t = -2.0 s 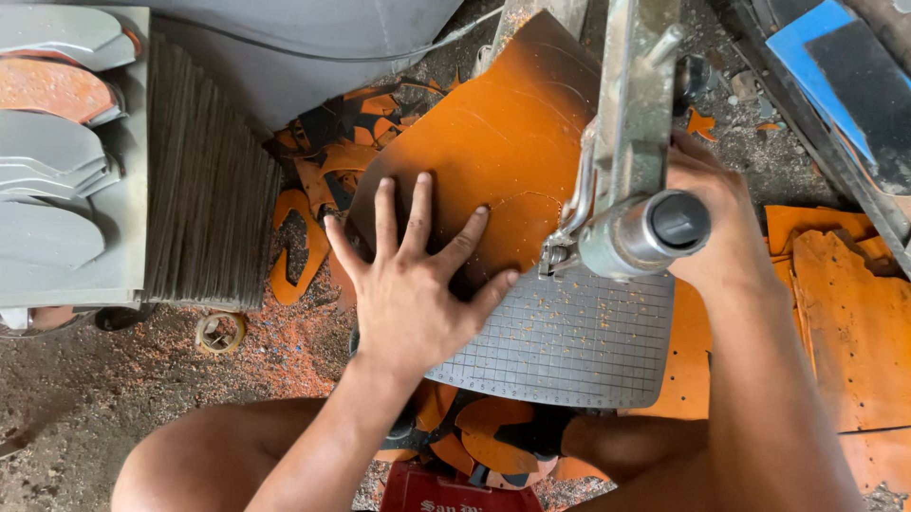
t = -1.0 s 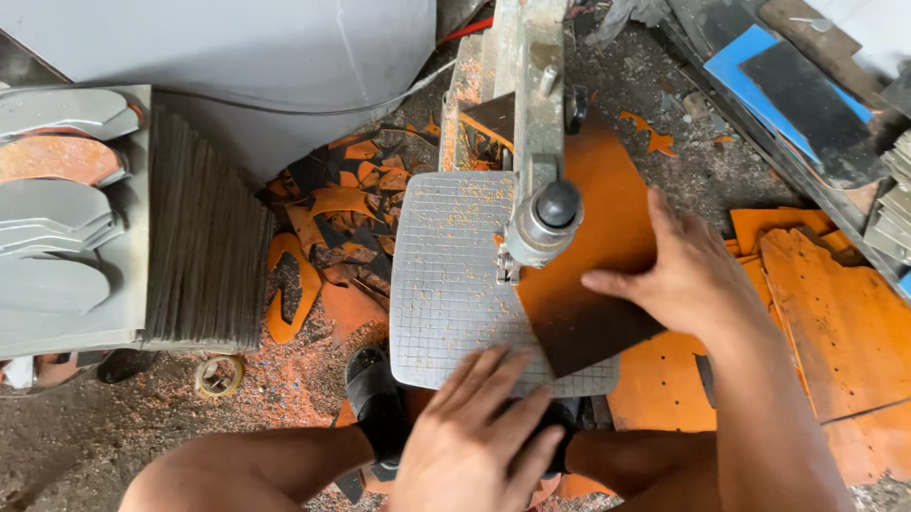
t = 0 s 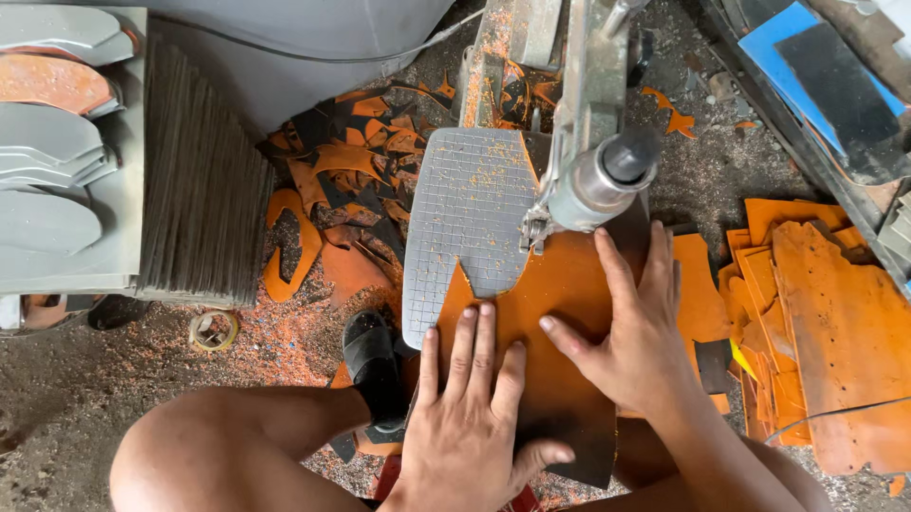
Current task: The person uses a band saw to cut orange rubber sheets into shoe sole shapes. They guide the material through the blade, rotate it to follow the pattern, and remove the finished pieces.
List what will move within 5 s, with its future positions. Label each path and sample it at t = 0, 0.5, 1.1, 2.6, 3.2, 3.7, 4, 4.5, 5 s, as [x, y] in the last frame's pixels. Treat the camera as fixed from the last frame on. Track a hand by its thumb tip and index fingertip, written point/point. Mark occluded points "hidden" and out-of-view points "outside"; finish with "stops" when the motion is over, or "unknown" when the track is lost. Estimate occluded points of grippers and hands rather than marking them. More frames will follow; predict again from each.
orange rubber sheet with dark brown ends: [548, 313] [544, 303] [542, 299] [550, 288] [546, 301] [537, 289] [529, 289] [528, 280] [527, 271]
left hand: [569, 450]/[507, 337] [563, 437]/[503, 325] [572, 421]/[511, 319] [579, 367]/[531, 290] [540, 359]/[489, 255] [480, 289]/[484, 210] [475, 256]/[490, 196] [467, 237]/[495, 183] [471, 212]/[504, 174]
right hand: [547, 328]/[605, 231] [537, 332]/[598, 234] [544, 316]/[594, 219] [559, 265]/[575, 237] [574, 299]/[624, 184] [575, 358]/[611, 233] [563, 360]/[598, 225] [553, 350]/[596, 214] [550, 344]/[592, 215]

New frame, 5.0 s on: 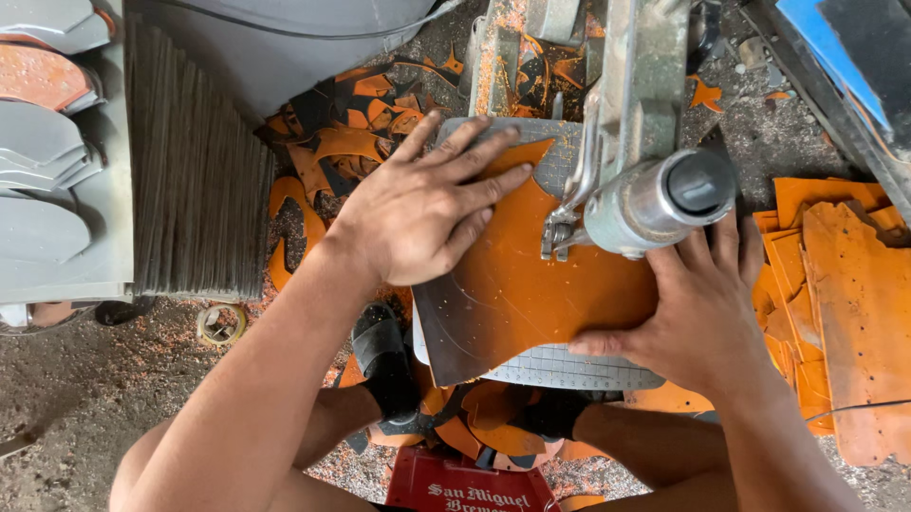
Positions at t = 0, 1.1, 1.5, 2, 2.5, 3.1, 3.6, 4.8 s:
orange rubber sheet with dark brown ends: [548, 277] [556, 280] [552, 270] [539, 252] [555, 260] [536, 268] [531, 268] [544, 255]
left hand: [486, 214]/[522, 169] [518, 225]/[507, 123] [516, 174]/[470, 88] [516, 290]/[419, 225] [492, 241]/[453, 134] [521, 197]/[510, 84] [521, 182]/[520, 84] [524, 151]/[490, 69]
right hand: [574, 357]/[621, 214] [587, 405]/[621, 331] [571, 423]/[612, 338] [634, 280]/[667, 194] [618, 349]/[673, 284] [562, 398]/[623, 323] [554, 392]/[611, 329] [577, 337]/[617, 300]

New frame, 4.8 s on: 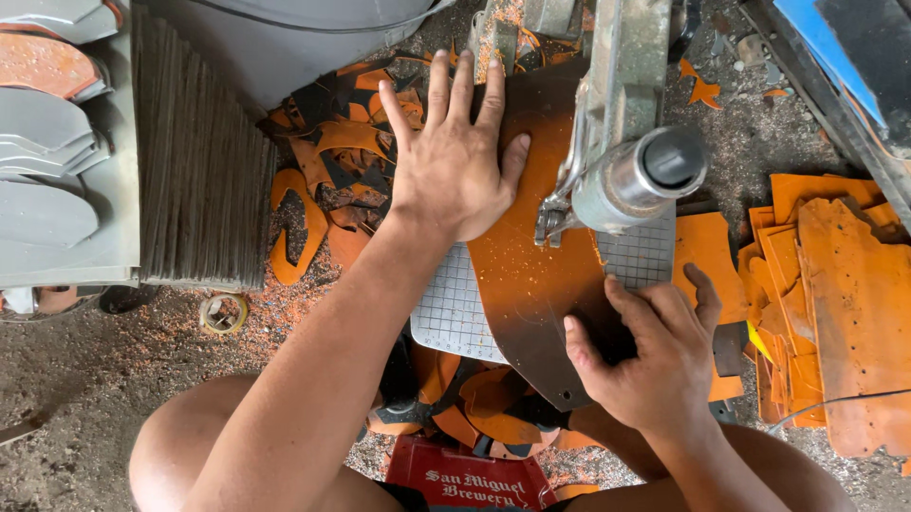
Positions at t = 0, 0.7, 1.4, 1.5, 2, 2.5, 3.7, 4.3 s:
orange rubber sheet with dark brown ends: [538, 242] [537, 212] [532, 194] [536, 198] [536, 201] [541, 186] [554, 145] [555, 125]
left hand: [519, 141]/[488, 61] [523, 103]/[498, 28] [523, 68]/outside [511, 64]/outside [570, 364]/[501, 294] [548, 352]/[497, 273] [533, 320]/[501, 225] [534, 299]/[502, 206]
right hand: [569, 322]/[608, 286] [572, 295]/[606, 263] [571, 267]/[611, 244] [571, 269]/[613, 231] [611, 376]/[606, 324] [581, 365]/[593, 317] [561, 334]/[582, 289] [560, 314]/[585, 273]

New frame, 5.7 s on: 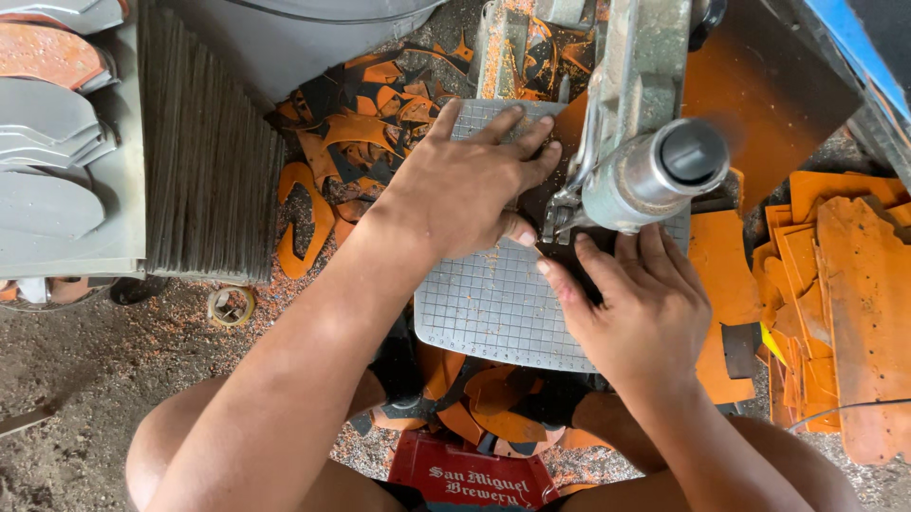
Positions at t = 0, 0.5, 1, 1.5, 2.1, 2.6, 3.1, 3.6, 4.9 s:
orange rubber sheet with dark brown ends: [697, 121] [706, 113] [725, 107] [755, 154] [778, 219] [766, 344] [682, 403] [674, 403] [683, 265]
left hand: [522, 247]/[560, 149] [528, 236]/[567, 142] [527, 224]/[586, 139] [537, 209]/[577, 92] [565, 291]/[535, 272] [542, 274]/[535, 265] [525, 258]/[511, 239] [527, 235]/[508, 216] [486, 206]/[491, 191]
right hand: [550, 265]/[585, 237] [615, 269]/[624, 218] [598, 268]/[597, 185] [608, 279]/[604, 128] [599, 275]/[622, 167] [600, 285]/[649, 204] [582, 305]/[649, 238] [581, 289]/[646, 228] [727, 194]/[736, 187]

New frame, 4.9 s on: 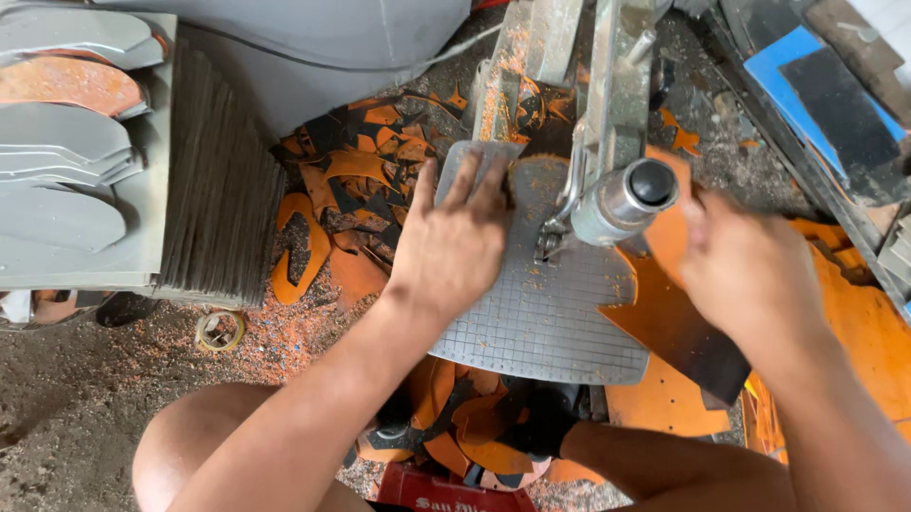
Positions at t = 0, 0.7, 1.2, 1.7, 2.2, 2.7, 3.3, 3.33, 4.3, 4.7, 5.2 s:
orange rubber sheet with dark brown ends: [655, 284] [667, 238] [539, 179] [535, 178] [543, 151] [551, 132] [552, 134] [552, 133] [553, 130] [553, 120] [554, 112]
left hand: [485, 231]/[488, 218] [495, 268]/[506, 214] [518, 372]/[491, 305] [552, 365]/[500, 293] [536, 331]/[498, 250] [529, 317]/[499, 232] [536, 322]/[503, 238] [536, 321]/[503, 237] [534, 321]/[508, 238] [535, 308]/[507, 226] [533, 291]/[506, 208]
right hand: [689, 226]/[696, 221] [568, 369]/[576, 355] [573, 365]/[563, 340] [605, 369]/[585, 346] [582, 343]/[567, 319] [571, 328]/[561, 306] [573, 337]/[563, 315] [573, 336]/[563, 314] [568, 336]/[566, 318] [570, 323]/[565, 303] [565, 301]/[566, 285]

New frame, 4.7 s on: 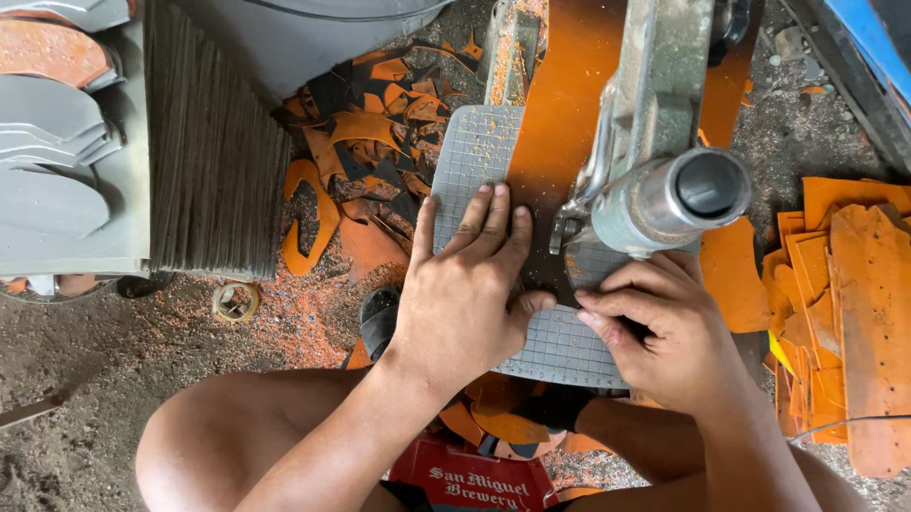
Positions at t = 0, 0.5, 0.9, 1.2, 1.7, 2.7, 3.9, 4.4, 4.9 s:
orange rubber sheet with dark brown ends: [576, 78] [578, 67] [575, 78] [573, 71] [580, 63] [477, 72] [404, 82] [409, 71] [335, 153]
left hand: [549, 303]/[518, 209] [547, 284]/[518, 187] [549, 303]/[518, 211] [551, 295]/[518, 204] [550, 282]/[523, 186] [518, 261]/[499, 225] [528, 256]/[519, 195] [527, 244]/[525, 185] [516, 256]/[493, 197]
right hand: [589, 320]/[584, 298] [584, 294]/[586, 278] [590, 316]/[589, 298] [591, 305]/[592, 289] [585, 292]/[591, 275] [613, 243]/[612, 231] [638, 208]/[640, 178] [633, 191]/[631, 158] [708, 214]/[721, 186]

